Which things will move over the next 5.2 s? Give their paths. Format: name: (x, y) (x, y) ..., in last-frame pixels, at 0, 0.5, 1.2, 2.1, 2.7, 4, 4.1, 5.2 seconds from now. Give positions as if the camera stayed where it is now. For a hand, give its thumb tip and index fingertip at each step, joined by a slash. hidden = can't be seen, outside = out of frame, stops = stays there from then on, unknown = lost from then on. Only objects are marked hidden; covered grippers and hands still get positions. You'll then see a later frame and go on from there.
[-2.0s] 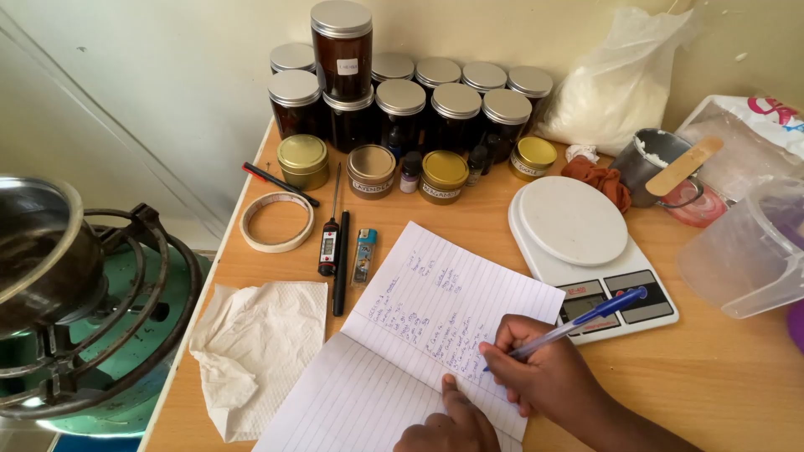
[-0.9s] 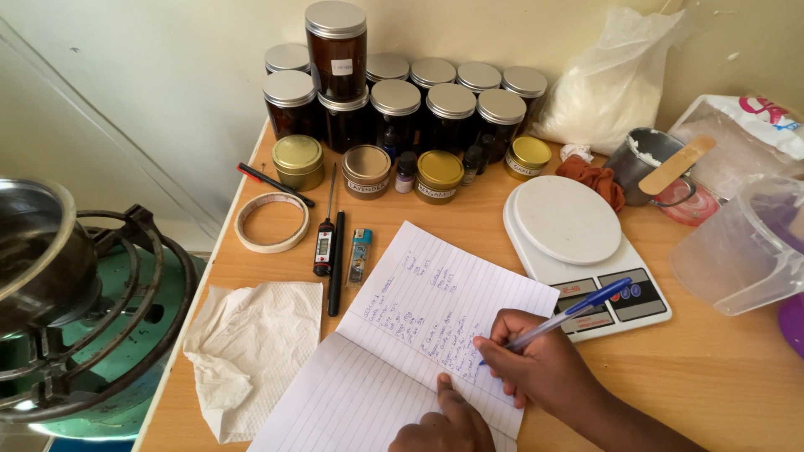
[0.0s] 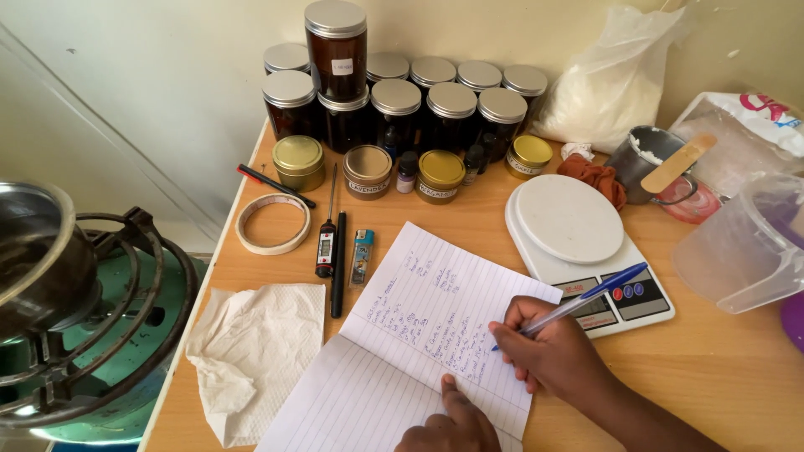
blue ballpoint pen: (572, 305) (568, 310) (569, 305) (575, 305) (579, 304) outside hidden hidden
lined notebook with red cover: (404, 370) (406, 370) (406, 371) (406, 370) (407, 369) outside outside (639, 375)
left hand: (458, 408)/(440, 381) (461, 417)/(443, 382) (464, 420)/(442, 381) (461, 418)/(441, 380) (460, 414)/(441, 378) outside outside outside/(505, 363)
right hand: (490, 326)/(510, 346) (487, 328)/(509, 345) (486, 324)/(507, 344) (491, 318)/(510, 337) (491, 316)/(509, 335) (500, 333)/(523, 360) (533, 295)/(535, 326) (715, 341)/(679, 317)

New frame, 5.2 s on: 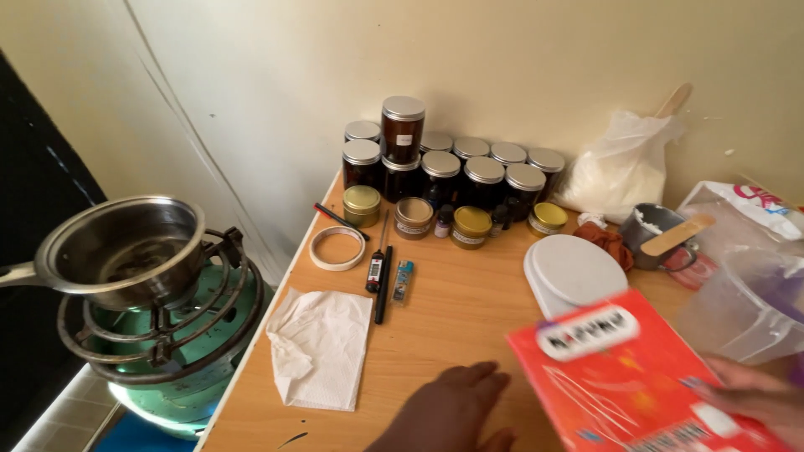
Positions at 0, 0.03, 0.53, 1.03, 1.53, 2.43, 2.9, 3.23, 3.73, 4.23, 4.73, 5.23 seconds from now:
lined notebook with red cover: (622, 395) (637, 402) (648, 400) (657, 399) (665, 401) (685, 404) stops
gold candle tin with white wax: (362, 211) (362, 211) (362, 211) (362, 211) (362, 211) (362, 211) (368, 203) (377, 196) (443, 297) (505, 287) (512, 285) (491, 303)
gold tin lid: (362, 197) (362, 197) (362, 197) (362, 197) (362, 197) (362, 197) (368, 195) (370, 186) (427, 288) (396, 251) (343, 273) (329, 313)
left hand: (515, 439)/(509, 372) (522, 442)/(517, 377) (599, 418)/(595, 360) (553, 395)/(553, 331) (374, 214)/(388, 206) (330, 235)/(324, 217) (380, 216)/(359, 192) (389, 208)/(361, 183) (439, 264)/(407, 296) (394, 234)/(387, 248) (373, 296)/(348, 265) (462, 327)/(443, 274)

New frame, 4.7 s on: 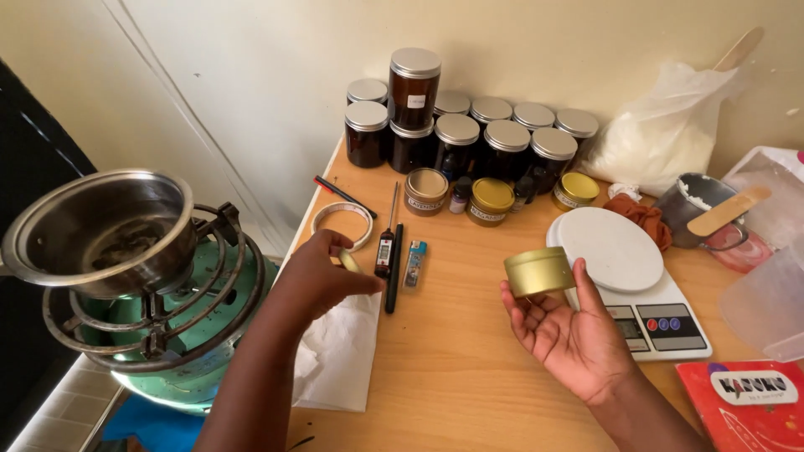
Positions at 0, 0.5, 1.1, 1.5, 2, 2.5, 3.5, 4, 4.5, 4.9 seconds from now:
gold candle tin with white wax: (539, 272) (515, 293) (487, 271) (470, 258) (469, 257) (473, 252) (424, 222) (452, 237) (453, 241) (477, 259)
gold tin lid: (348, 262) (330, 315) stops
left hand: (382, 289)/(353, 251) (486, 326)/(463, 263) (468, 289)/(460, 272) (448, 271)/(451, 273) (447, 275)/(447, 274) (460, 287)/(441, 252) (407, 251)/(410, 250) (415, 254)/(446, 265) (420, 258)/(435, 267) (456, 288)/(450, 254)
right hand: (578, 261)/(515, 276) (550, 275)/(501, 297) (579, 272)/(509, 312) (555, 278)/(506, 314) (549, 281)/(509, 315) stops

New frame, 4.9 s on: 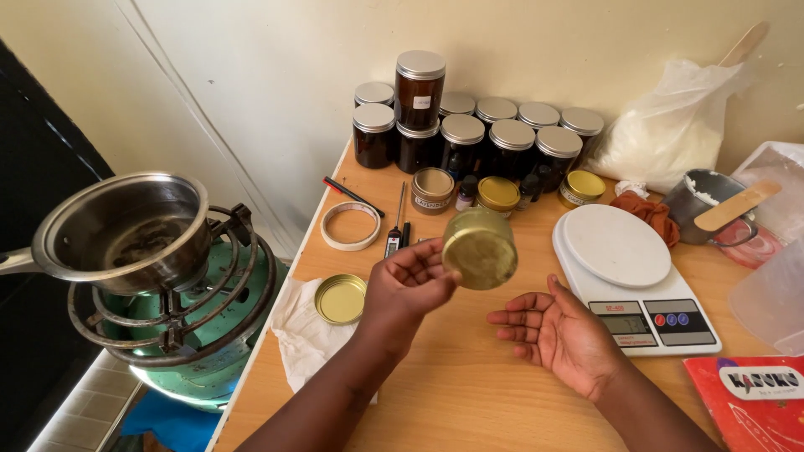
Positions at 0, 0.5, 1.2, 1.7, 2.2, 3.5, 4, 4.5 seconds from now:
gold candle tin with white wax: (480, 249) (522, 304) (509, 305) (517, 303) (487, 333) (469, 330) stops
rust-orange cloth: (648, 213) (648, 213) (648, 213) (648, 213) (648, 213) (648, 213) (626, 203) (639, 140)
left hand: (459, 277)/(454, 245) (493, 325)/(498, 294) (493, 316)/(501, 309) (490, 315)/(501, 310) (420, 241)/(423, 242) (391, 231)/(374, 292) (397, 241)/(371, 294) (410, 229)/(435, 268)
right hand: (551, 275)/(512, 308) (543, 277)/(505, 281) (519, 335)/(547, 258) (508, 331)/(548, 266) (487, 361)/(514, 292) (586, 244)/(586, 233) (655, 200)/(634, 208) (674, 138)/(652, 127)

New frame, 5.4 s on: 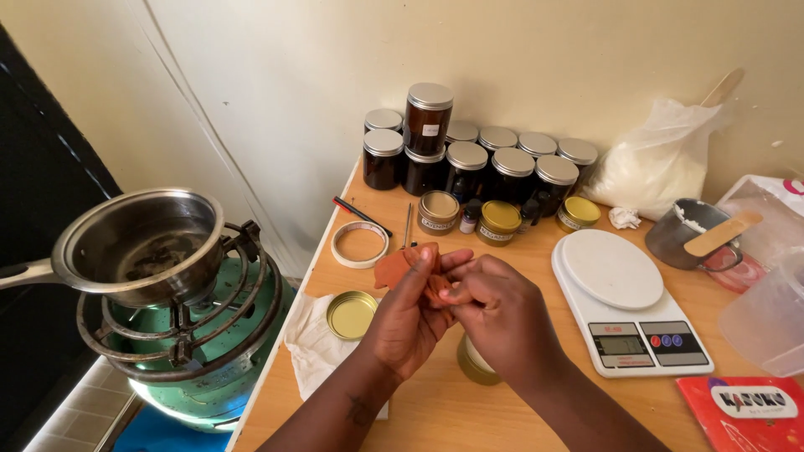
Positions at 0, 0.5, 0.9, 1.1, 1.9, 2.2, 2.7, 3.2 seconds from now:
rust-orange cloth: (412, 272) (451, 319) (459, 250) (467, 244) (451, 248) (477, 238) (488, 226) (437, 267)
left hand: (427, 250)/(450, 256) (466, 328)/(497, 358) (423, 245)/(471, 253) (408, 242)/(472, 245) (455, 281)/(460, 259) (398, 238)/(445, 245) (411, 243)/(475, 245) (405, 237)/(448, 220)
right hand: (445, 293)/(448, 300) (475, 275)/(451, 267) (460, 289)/(454, 259) (468, 288)/(445, 254) (466, 293)/(443, 244) (497, 271)/(470, 231) (509, 264)/(488, 217) (455, 295)/(432, 267)

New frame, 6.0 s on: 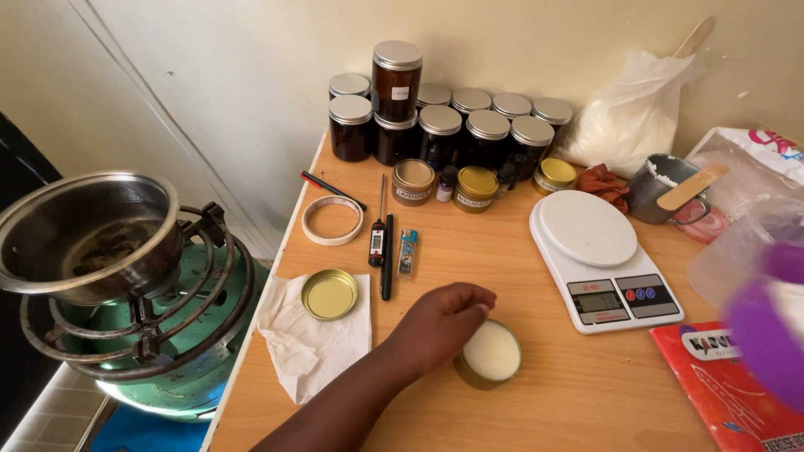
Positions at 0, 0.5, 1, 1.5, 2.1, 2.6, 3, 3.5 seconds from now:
purple bowl of wax flakes: (776, 320) (490, 244) (473, 233) stops
left hand: (481, 309)/(495, 304) (432, 247)/(443, 242) (420, 238)/(414, 229) (360, 240)/(356, 239) (361, 248)/(355, 236) (366, 224)/(353, 254) (397, 237)/(388, 238) (426, 241)/(392, 289)
right hand: (768, 299)/(748, 277) (536, 251)/(534, 240) (523, 262)/(521, 246) (516, 295)/(507, 279) (513, 293)/(503, 284) (512, 292)/(502, 282) (516, 276)/(504, 278) (514, 270)/(501, 282)

